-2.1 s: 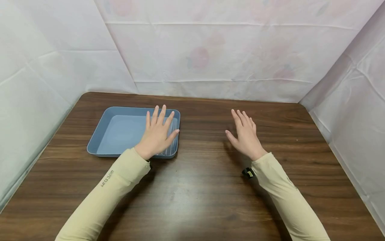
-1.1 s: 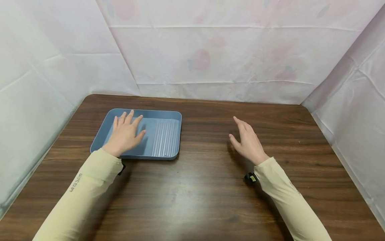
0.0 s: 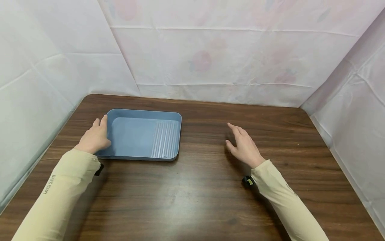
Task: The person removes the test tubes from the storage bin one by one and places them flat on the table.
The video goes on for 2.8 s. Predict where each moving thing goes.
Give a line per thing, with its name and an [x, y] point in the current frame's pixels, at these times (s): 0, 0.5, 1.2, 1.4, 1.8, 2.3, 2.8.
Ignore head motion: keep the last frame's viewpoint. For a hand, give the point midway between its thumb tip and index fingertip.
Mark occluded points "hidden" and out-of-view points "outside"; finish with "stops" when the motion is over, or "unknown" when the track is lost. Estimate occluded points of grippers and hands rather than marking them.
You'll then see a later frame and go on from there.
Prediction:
right hand: [223, 132] [221, 131] [211, 131] [203, 131] [191, 131] [177, 129] [163, 128]

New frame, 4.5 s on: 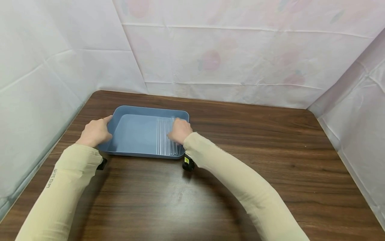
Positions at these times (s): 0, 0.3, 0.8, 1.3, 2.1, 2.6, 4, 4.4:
clear glass test tube: [177, 137] [177, 134] [179, 129] [188, 124] [199, 133] [202, 136] stops
right hand: [167, 130] [169, 127] [173, 120] [183, 118] [194, 127] [197, 130] [198, 126] [193, 121]

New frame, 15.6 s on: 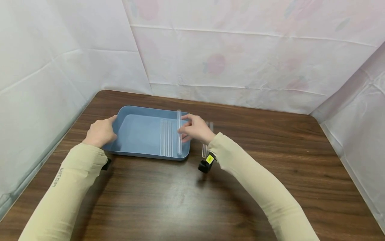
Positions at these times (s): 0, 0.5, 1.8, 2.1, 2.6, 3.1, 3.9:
clear glass test tube: [179, 133] [193, 129] [219, 137] stops
right hand: [173, 125] [187, 121] [215, 129] [216, 131] [216, 133] stops

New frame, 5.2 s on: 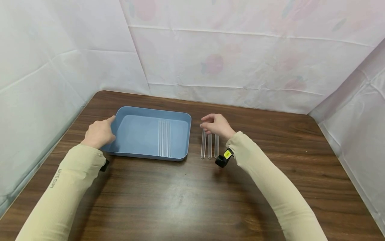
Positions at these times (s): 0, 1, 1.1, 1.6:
right hand: [196, 123] [169, 126] [168, 127] [164, 130]

